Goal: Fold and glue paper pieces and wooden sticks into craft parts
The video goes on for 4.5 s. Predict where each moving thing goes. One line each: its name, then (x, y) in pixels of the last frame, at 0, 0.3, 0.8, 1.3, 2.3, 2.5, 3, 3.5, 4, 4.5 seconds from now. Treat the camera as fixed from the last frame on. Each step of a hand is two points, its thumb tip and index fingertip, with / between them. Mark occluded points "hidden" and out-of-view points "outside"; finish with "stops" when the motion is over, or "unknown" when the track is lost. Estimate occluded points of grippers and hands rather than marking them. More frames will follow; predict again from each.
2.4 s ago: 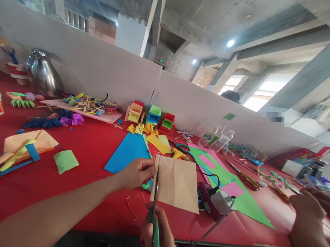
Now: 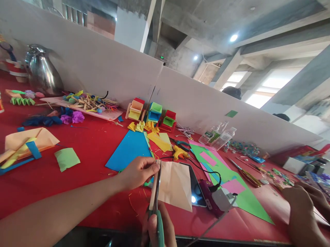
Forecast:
green-handled scissors: (156, 208) (154, 206) (151, 194) (167, 164) (183, 178) stops
peach paper sheet: (174, 185) (173, 184) (166, 173) (179, 148) (182, 156) (183, 156) (181, 156) (180, 156) (182, 156) (187, 158)
narrow folded peach paper strip: (154, 185) (153, 184) (149, 173) (140, 147) (150, 151) (150, 150) (148, 149) (149, 149) (150, 145) (132, 137)
left hand: (163, 164)/(153, 175) (161, 163)/(150, 173) (157, 154)/(148, 165) (142, 135)/(141, 140) (152, 155)/(148, 158) (151, 153)/(147, 157) (149, 150)/(147, 156) (150, 149)/(147, 157) (147, 145)/(147, 144) (133, 135)/(136, 137)
right hand: (153, 211)/(144, 206) (150, 209)/(142, 205) (145, 192)/(141, 194) (170, 166)/(171, 164) (157, 143)/(154, 148) (156, 145)/(153, 146) (153, 144)/(151, 143) (152, 145)/(152, 142) (160, 140)/(157, 141) (175, 138)/(169, 137)

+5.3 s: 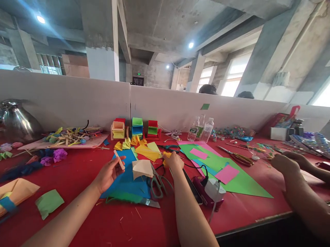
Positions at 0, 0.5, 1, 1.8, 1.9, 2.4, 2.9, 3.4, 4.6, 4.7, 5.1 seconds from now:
narrow folded peach paper strip: (119, 160) (120, 160) (116, 156) (118, 155) (118, 155) (119, 156) (120, 157) (118, 156) (112, 151) (112, 151) (102, 148)
yellow hot glue gun: (167, 156) (170, 146) (163, 145) (140, 155) (139, 155) (140, 156) (143, 153) (138, 156) (130, 163) (134, 160) (147, 151)
left hand: (119, 159)/(124, 157) (120, 158)/(126, 157) (116, 154)/(120, 152) (118, 151)/(121, 152) (118, 151)/(120, 153) (119, 153)/(123, 154) (120, 154)/(124, 155) (118, 152)/(120, 154) (111, 149)/(116, 148) (112, 149)/(116, 148) (102, 148)/(106, 144)
right hand: (168, 155)/(171, 154) (167, 149)/(173, 144) (153, 148)/(154, 144) (132, 158)/(134, 163) (131, 159)/(134, 164) (133, 159)/(136, 166) (135, 157)/(138, 166) (132, 161)/(135, 168) (126, 169)/(125, 171) unknown

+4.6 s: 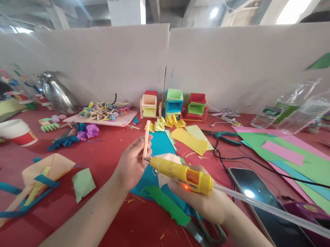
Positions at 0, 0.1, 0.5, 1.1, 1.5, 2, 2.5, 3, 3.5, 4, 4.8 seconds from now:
narrow folded peach paper strip: (146, 141) (146, 142) (131, 135) (145, 143) (165, 159) (163, 156) (161, 155) (162, 155) (169, 164) (175, 176) (178, 176)
yellow hot glue gun: (181, 176) (188, 169) (206, 150) (222, 153) (237, 158) stops
left hand: (144, 138)/(150, 137) (145, 138)/(150, 137) (131, 133)/(137, 130) (145, 140)/(149, 139) (165, 154)/(171, 153) (163, 153)/(168, 153) (162, 151)/(167, 151) (161, 151)/(167, 152) (169, 159)/(176, 161) (175, 166)/(185, 175) (178, 173)/(188, 172)

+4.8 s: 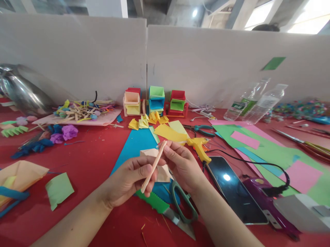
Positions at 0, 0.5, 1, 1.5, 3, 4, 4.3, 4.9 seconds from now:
narrow folded peach paper strip: (154, 167) (162, 156) (165, 150) (165, 152) (153, 161) (139, 149) (139, 150) (144, 151)
left hand: (154, 165)/(164, 162) (145, 154)/(166, 162) (131, 142)/(129, 154) (143, 149)/(139, 166) (156, 159)/(157, 162) (135, 144)/(141, 150) (131, 142)/(140, 148) (144, 151)/(145, 158)
right hand: (165, 146)/(163, 151) (173, 140)/(171, 145) (177, 138)/(174, 140) (176, 138)/(173, 142) (150, 157)/(149, 151) (148, 160)/(149, 165) (149, 161)/(152, 166) (147, 158)/(150, 165)

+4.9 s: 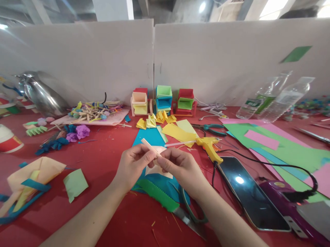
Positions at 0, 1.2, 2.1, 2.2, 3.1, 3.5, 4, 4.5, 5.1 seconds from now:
narrow folded peach paper strip: (153, 150) (152, 152) (152, 152) (152, 152) (152, 151) (119, 140) (119, 144) (120, 137) (154, 158)
left hand: (154, 150)/(155, 158) (152, 150)/(155, 158) (145, 145)/(155, 151) (144, 144)/(155, 152) (145, 142)/(149, 146) (110, 139)/(110, 141) (114, 145)/(113, 147) (121, 141)/(122, 140) (147, 163)/(148, 165)
right hand: (157, 157)/(160, 164) (157, 158)/(159, 165) (158, 155)/(163, 163) (158, 156)/(163, 164) (159, 153)/(158, 157) (168, 147)/(166, 152) (166, 149)/(164, 153) (169, 147)/(166, 146) (160, 158)/(161, 157)

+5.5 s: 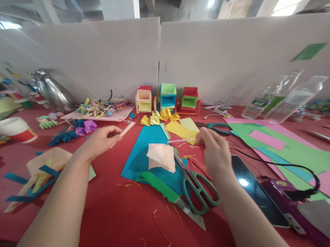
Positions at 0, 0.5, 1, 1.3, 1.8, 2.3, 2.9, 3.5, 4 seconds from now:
peach paper sheet: (161, 157) (161, 157) (161, 157) (161, 157) (161, 157) (158, 153) (160, 160) (156, 148) (159, 135)
narrow folded peach paper strip: (124, 132) (113, 149) stops
left hand: (125, 138)/(124, 138) (117, 129)/(115, 135) (161, 154)/(163, 162) (159, 161)/(170, 162) (138, 140)/(137, 129) (153, 166)/(150, 136) (155, 151)/(159, 150) (152, 146)/(153, 151) (148, 145)/(147, 128)
right hand: (201, 129)/(199, 142) (210, 127)/(218, 124) (150, 164)/(146, 151) (162, 151)/(158, 149) (193, 134)/(193, 129) (167, 160)/(159, 151) (165, 146)/(166, 149) (166, 148)/(167, 137) (166, 152)/(164, 146)

